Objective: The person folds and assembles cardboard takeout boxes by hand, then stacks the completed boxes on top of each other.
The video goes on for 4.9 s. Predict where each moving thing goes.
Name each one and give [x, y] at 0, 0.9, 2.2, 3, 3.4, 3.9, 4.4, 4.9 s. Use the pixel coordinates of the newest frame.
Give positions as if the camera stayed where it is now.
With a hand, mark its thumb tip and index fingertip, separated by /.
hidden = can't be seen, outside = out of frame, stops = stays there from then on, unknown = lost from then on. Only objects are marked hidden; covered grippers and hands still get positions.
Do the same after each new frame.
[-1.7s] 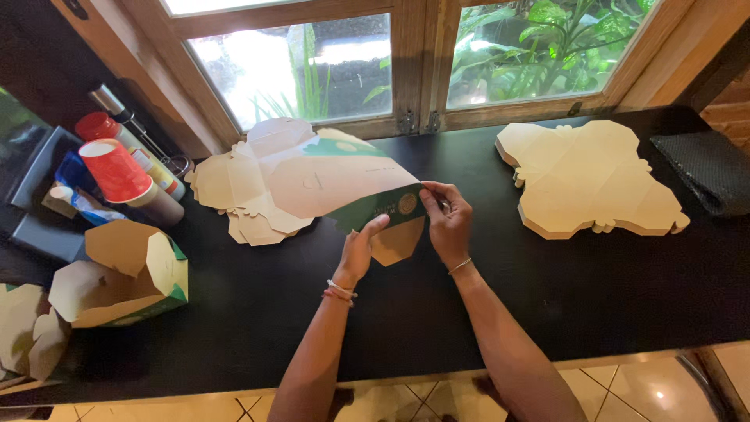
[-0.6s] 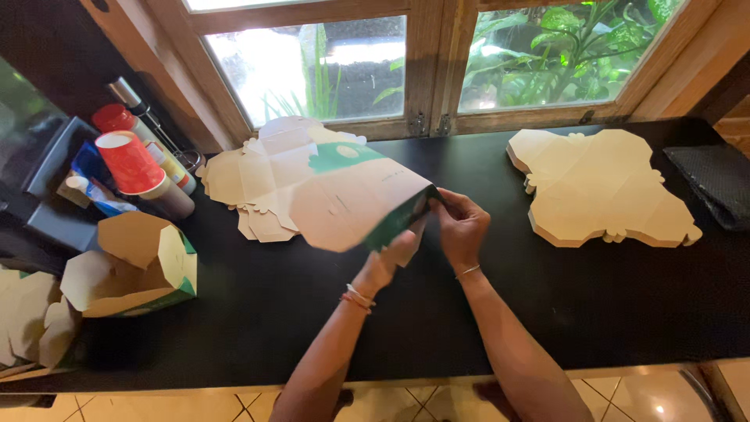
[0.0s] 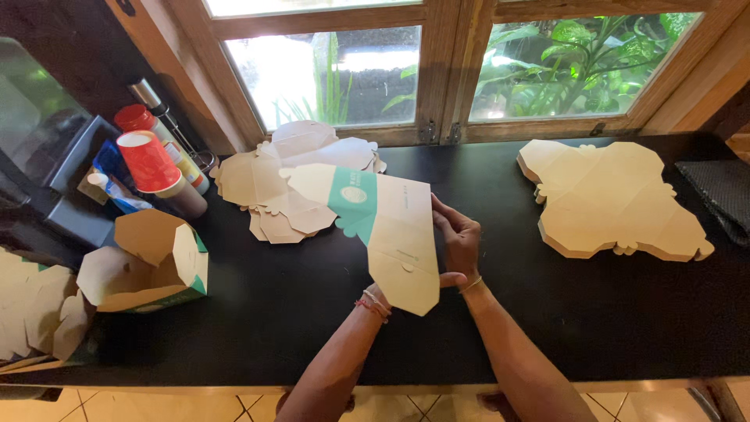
green and white cardboard takeout box: [384, 225] [387, 185] [421, 168] [403, 193] [393, 205] [391, 217] stops
left hand: [439, 256]/[433, 257] [430, 245]/[434, 216] [428, 240]/[426, 214] [403, 206]/[395, 202] [407, 216]/[413, 236] [398, 216]/[396, 206] [400, 223]/[400, 202] [410, 221]/[407, 201]
right hand: [435, 212]/[431, 194] [446, 206]/[448, 192] [459, 203]/[458, 195] [445, 204]/[451, 191] [424, 213]/[430, 205] [430, 221]/[420, 204] [428, 217]/[420, 204] [434, 216]/[423, 210]

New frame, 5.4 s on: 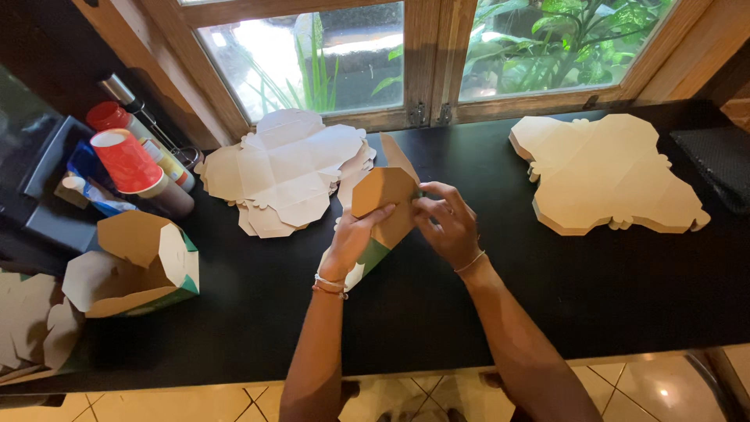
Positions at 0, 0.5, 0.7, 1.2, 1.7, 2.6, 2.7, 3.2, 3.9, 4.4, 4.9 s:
green and white cardboard takeout box: [377, 205] [377, 206] [379, 207] [385, 204] [380, 207] [385, 188] [388, 189] [411, 163] [369, 162] [401, 142] [420, 137]
left hand: [391, 207]/[391, 191] [390, 208]/[390, 192] [394, 208]/[394, 191] [391, 210]/[390, 198] [398, 210]/[395, 196] [416, 220]/[423, 209] [422, 227]/[430, 203] [402, 218]/[406, 214] [396, 201]/[388, 192] [399, 210]/[407, 192] [406, 208]/[410, 197]
right hand: [417, 205]/[412, 203] [417, 207]/[408, 206] [422, 208]/[412, 206] [423, 195]/[432, 175] [416, 199]/[424, 188] [431, 190]/[423, 192] [443, 190]/[426, 200] [479, 178]/[461, 169] [400, 213]/[406, 189] [417, 197]/[406, 196] [424, 192]/[420, 194]

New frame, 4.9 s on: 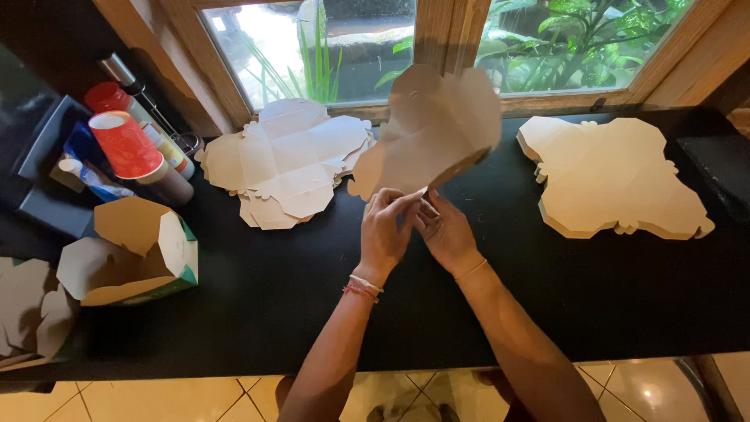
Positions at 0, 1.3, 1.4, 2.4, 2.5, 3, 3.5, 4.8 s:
green and white cardboard takeout box: [431, 134] [406, 147] [403, 149] [391, 192] [393, 186] [388, 201] [387, 196] [389, 188]
left hand: [414, 205]/[419, 195] [390, 189]/[366, 186] [386, 188]/[370, 178] [444, 228]/[440, 218] [444, 215]/[443, 205] [435, 239]/[427, 220] [416, 246]/[418, 228] [405, 220]/[409, 187]
right hand: [432, 190]/[428, 192] [437, 188]/[445, 185] [438, 186]/[443, 184] [444, 191]/[446, 180] [437, 196]/[442, 180] [436, 201]/[423, 195] [441, 198]/[439, 175] [433, 191]/[435, 185]

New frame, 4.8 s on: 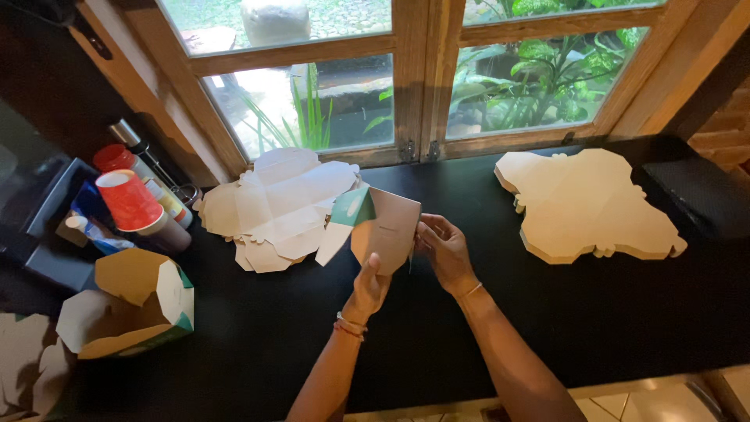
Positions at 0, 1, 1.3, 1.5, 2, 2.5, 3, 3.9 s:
green and white cardboard takeout box: [375, 225] [361, 206] [374, 204] [378, 205] stops
left hand: [391, 255]/[394, 223] [397, 236]/[399, 227] [383, 227]/[387, 237] [385, 223]/[391, 235] [386, 228]/[389, 244] [390, 228]/[389, 243] [396, 230]/[393, 243] [388, 231]/[387, 233]
right hand: [418, 225]/[419, 220] [411, 242]/[402, 233] [391, 244]/[392, 238] [394, 241]/[405, 233] [402, 237]/[413, 237] [401, 238]/[412, 238] [398, 238]/[410, 236] [397, 236]/[405, 232]

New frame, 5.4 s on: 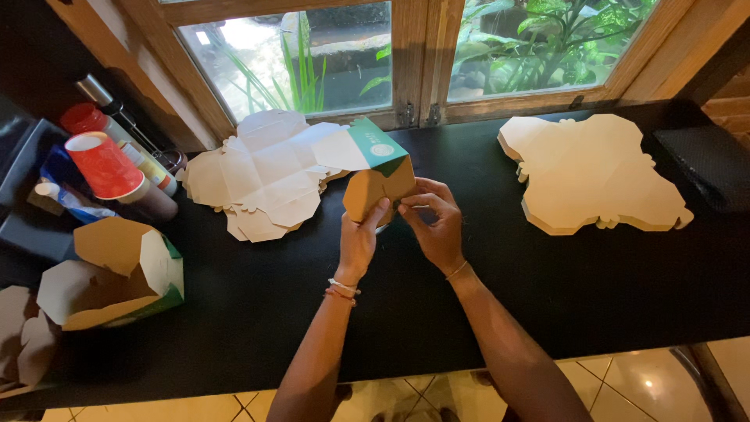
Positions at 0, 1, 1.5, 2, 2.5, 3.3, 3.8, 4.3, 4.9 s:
green and white cardboard takeout box: [375, 168] [379, 173] [386, 175] [389, 174] [400, 165] [387, 169] [397, 163] [380, 167] [370, 173]
left hand: [386, 198]/[381, 189] [389, 209]/[390, 200] [403, 206]/[399, 205] [409, 222]/[403, 206] [398, 224]/[409, 223] [380, 204]/[356, 208] [397, 206]/[389, 224] [400, 204]/[400, 198] [385, 202]/[392, 192]
right hand: [400, 206]/[404, 199] [401, 204]/[424, 178] [408, 200]/[418, 183] [428, 188]/[422, 181] [445, 186]/[424, 182] [404, 214]/[440, 163] [418, 200]/[451, 186] [399, 205]/[412, 184] [391, 213]/[408, 189]

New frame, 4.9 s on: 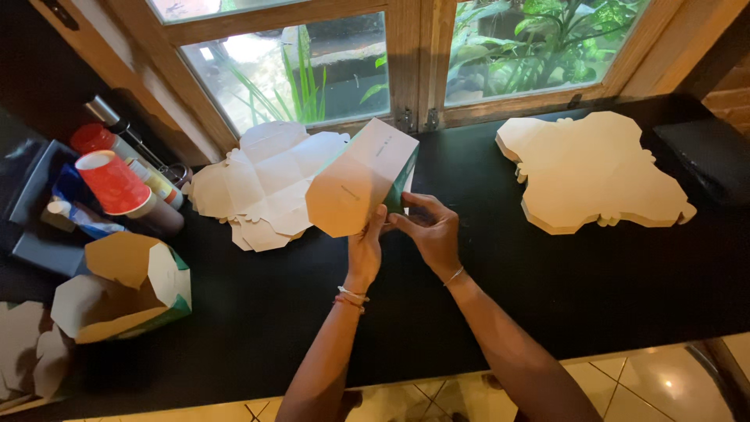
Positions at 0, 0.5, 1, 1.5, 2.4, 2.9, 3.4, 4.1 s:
green and white cardboard takeout box: [367, 179] [367, 181] [371, 177] [379, 169] [376, 176] [376, 174] [380, 187] [370, 199]
left hand: [382, 206]/[388, 197] [362, 204]/[360, 191] [388, 223]/[392, 209] [389, 209]/[389, 201] [393, 212]/[392, 213] [377, 205]/[371, 207] [391, 228]/[385, 204] [392, 239]/[400, 234]
right hand: [388, 218]/[405, 193] [385, 218]/[402, 188] [392, 213]/[406, 191] [394, 212]/[407, 193] [397, 211]/[406, 200] [409, 201]/[416, 194] [419, 197]/[425, 190] [427, 191]/[428, 192]

